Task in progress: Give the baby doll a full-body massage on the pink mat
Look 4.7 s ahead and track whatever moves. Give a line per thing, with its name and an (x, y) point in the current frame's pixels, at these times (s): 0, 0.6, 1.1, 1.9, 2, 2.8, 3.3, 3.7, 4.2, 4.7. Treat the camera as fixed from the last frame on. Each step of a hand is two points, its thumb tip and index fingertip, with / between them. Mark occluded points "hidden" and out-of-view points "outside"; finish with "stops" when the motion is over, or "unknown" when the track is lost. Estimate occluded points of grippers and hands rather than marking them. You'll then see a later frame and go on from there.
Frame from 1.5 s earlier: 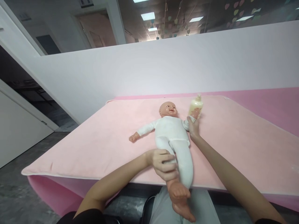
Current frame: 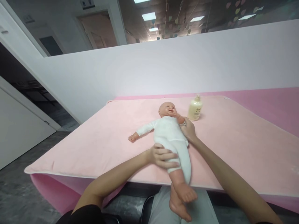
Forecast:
left hand: (172, 164)/(175, 164) (163, 138)/(164, 144) (157, 127)/(155, 134) (149, 121)/(142, 113) (152, 124)/(153, 114) (153, 126)/(159, 116) (152, 125)/(151, 116) (144, 121)/(142, 120) (135, 120)/(136, 120) (144, 119)/(134, 116)
right hand: (180, 125)/(179, 121) (188, 120)/(188, 120) (183, 147)/(182, 142) (205, 191)/(215, 177) (202, 178)/(208, 165) (179, 139)/(183, 139) (210, 158)/(226, 148) (195, 205)/(195, 204) (189, 202)/(190, 205) (191, 202)/(196, 200)

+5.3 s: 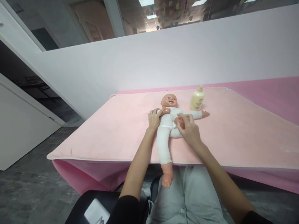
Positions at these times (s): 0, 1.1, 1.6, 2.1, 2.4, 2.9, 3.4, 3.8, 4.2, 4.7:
left hand: (160, 115)/(164, 108) (157, 116)/(160, 106) (153, 113)/(145, 105) (147, 113)/(138, 110) (148, 112)/(140, 110) unknown
right hand: (180, 122)/(178, 115) (196, 155)/(211, 144) (185, 178)/(178, 173) (181, 189)/(174, 177) (186, 189)/(176, 188) (182, 186)/(181, 189) (207, 147)/(205, 143) (184, 126)/(180, 125) (183, 128)/(180, 127) (188, 151)/(182, 150)

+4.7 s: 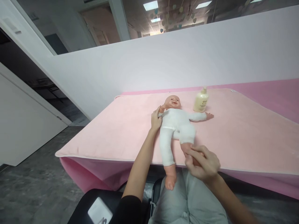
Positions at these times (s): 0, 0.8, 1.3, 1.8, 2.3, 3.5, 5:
left hand: (161, 117)/(161, 106) (154, 115)/(147, 109) (152, 114)/(148, 111) (152, 114)/(147, 112) (152, 114)/(148, 112) (162, 119)/(169, 111) unknown
right hand: (191, 153)/(186, 152) (191, 180)/(188, 181) (194, 184)/(194, 182) (189, 192)/(186, 182) (187, 189)/(184, 186) (182, 133)/(182, 132) (213, 193)/(201, 180)

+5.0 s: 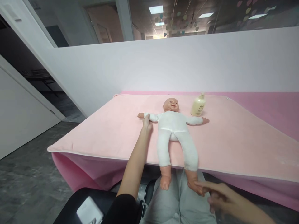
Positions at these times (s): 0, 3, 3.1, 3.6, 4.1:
right hand: (205, 193)/(194, 181) (200, 115)/(206, 112) (199, 116)/(207, 114) (198, 116)/(201, 112) (195, 114)/(205, 107)

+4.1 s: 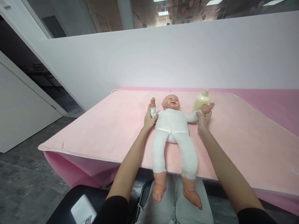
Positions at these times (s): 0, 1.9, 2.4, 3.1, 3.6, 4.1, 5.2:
left hand: (159, 114)/(149, 104) (154, 108)/(149, 103) (157, 109)/(146, 103) (133, 109)/(135, 110) (134, 108)/(138, 109) (143, 107)/(140, 108) (142, 114)/(141, 111)
right hand: (197, 113)/(208, 105) (182, 117)/(182, 107) (184, 117)/(184, 108) (214, 113)/(213, 114) (213, 111)/(210, 115) (216, 112)/(209, 114) (215, 120)/(212, 117)

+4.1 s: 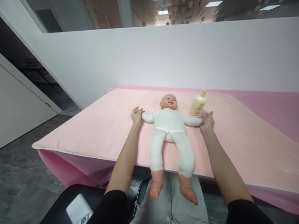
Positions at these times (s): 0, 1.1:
left hand: (141, 107)/(139, 107) (140, 113)/(139, 110)
right hand: (212, 113)/(206, 114) (211, 120)/(209, 117)

